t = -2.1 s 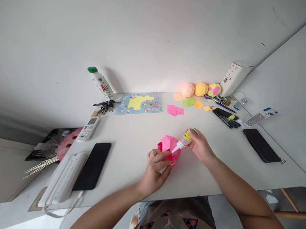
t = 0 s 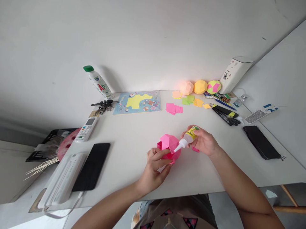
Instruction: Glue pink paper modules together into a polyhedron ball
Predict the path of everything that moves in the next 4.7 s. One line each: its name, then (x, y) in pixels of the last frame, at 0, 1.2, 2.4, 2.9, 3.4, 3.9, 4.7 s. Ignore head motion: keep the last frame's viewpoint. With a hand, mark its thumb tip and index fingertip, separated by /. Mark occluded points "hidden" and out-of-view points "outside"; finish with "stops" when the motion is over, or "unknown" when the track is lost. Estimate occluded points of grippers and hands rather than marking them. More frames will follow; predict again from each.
small glue bottle with yellow label: (188, 137) (185, 142) (187, 143) (198, 140) (217, 113) (201, 119) (204, 122)
folded pink paper module: (172, 162) (169, 159) (169, 159) (169, 159) (168, 156) (170, 160) (169, 161)
right hand: (193, 131)/(190, 132) (190, 146)/(196, 144) (193, 148)/(198, 147) (204, 144)/(211, 139) (220, 115)/(216, 110) (199, 121)/(201, 116) (197, 125)/(203, 116)

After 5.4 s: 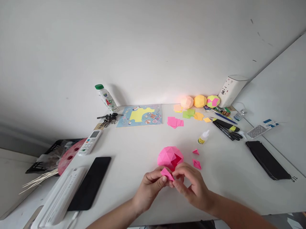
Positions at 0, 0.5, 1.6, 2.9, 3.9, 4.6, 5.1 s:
pink paper polyhedron ball: (170, 158) (170, 158) (172, 158) (172, 171) (174, 172) stops
folded pink paper module: (167, 174) (177, 166) (179, 163) (176, 174) (179, 174) stops
left hand: (168, 178)/(171, 183) (156, 177)/(164, 171) (166, 163)/(170, 151) (165, 181)/(169, 159) (177, 187)/(169, 161) (180, 188)/(170, 161) (182, 188)/(171, 161)
right hand: (174, 182)/(172, 181) (180, 166)/(180, 171) (180, 162)/(179, 164) (182, 171)/(181, 177) (182, 171)/(184, 178) (184, 170)/(183, 174) (183, 168)/(185, 174)

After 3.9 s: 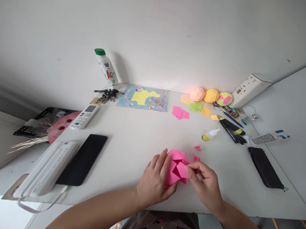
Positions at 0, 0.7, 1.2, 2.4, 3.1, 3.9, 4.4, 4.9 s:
folded pink paper module: (182, 170) (183, 170) (184, 170) (182, 175) stops
left hand: (175, 180)/(173, 154) (178, 182)/(174, 154) (180, 182)/(174, 154) (186, 197)/(179, 151) (185, 195)/(179, 152) (187, 193)/(177, 153) (188, 193)/(178, 153) (188, 194)/(179, 155)
right hand: (186, 167)/(186, 174) (187, 166)/(186, 170) (187, 164)/(187, 171) (186, 171)/(189, 180) (185, 170)/(189, 179) (185, 169)/(189, 179) (186, 169)/(190, 180) (184, 170)/(185, 179)

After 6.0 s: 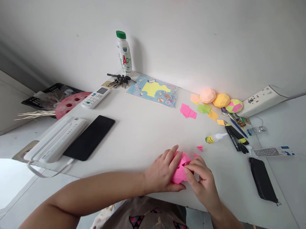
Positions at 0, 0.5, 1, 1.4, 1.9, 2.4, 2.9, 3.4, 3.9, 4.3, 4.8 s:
left hand: (186, 191)/(183, 153) (187, 191)/(182, 154) (187, 189)/(183, 154) (186, 190)/(183, 156) (186, 192)/(183, 156) (186, 189)/(183, 156) (186, 189)/(183, 156) (186, 190)/(183, 155) (186, 189)/(183, 156) (186, 188)/(183, 156) (187, 198)/(184, 155)

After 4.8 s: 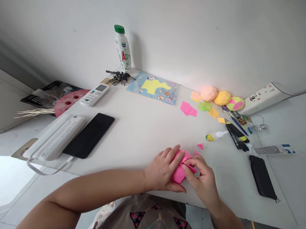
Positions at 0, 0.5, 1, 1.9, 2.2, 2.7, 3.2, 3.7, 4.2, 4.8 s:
folded pink paper module: (182, 170) (183, 170) (187, 170) (186, 171) (186, 171) (186, 170) (186, 171) (186, 171) (188, 168) hidden
left hand: (187, 195)/(184, 153) (183, 198)/(189, 155) (184, 191)/(188, 154) (188, 192)/(188, 154) (186, 192)/(188, 154) (187, 190)/(188, 154) (187, 191)/(188, 155) (187, 191)/(190, 155) (183, 189)/(187, 153) (181, 181)/(183, 155)
right hand: (184, 165)/(184, 168) (185, 165)/(186, 167) (190, 167)/(191, 166) (187, 166)/(187, 170) (188, 167)/(187, 171) (189, 166)/(187, 170) (187, 167)/(187, 169) (187, 167)/(185, 169) (191, 164)/(187, 156) (187, 181)/(189, 154)

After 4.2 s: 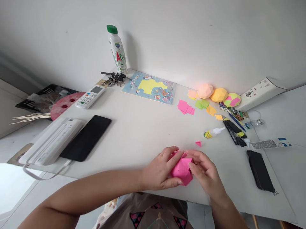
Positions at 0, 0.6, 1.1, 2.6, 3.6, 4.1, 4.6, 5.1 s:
left hand: (182, 187)/(185, 151) (179, 179)/(181, 153) (177, 161)/(175, 164) (178, 178)/(183, 181) (178, 177)/(185, 179) (178, 177)/(185, 179) (179, 178)/(184, 181) (174, 182)/(179, 184)
right hand: (189, 162)/(185, 154) (185, 178)/(187, 151) (183, 173)/(185, 166) (177, 184)/(180, 181) (177, 181)/(181, 181) stops

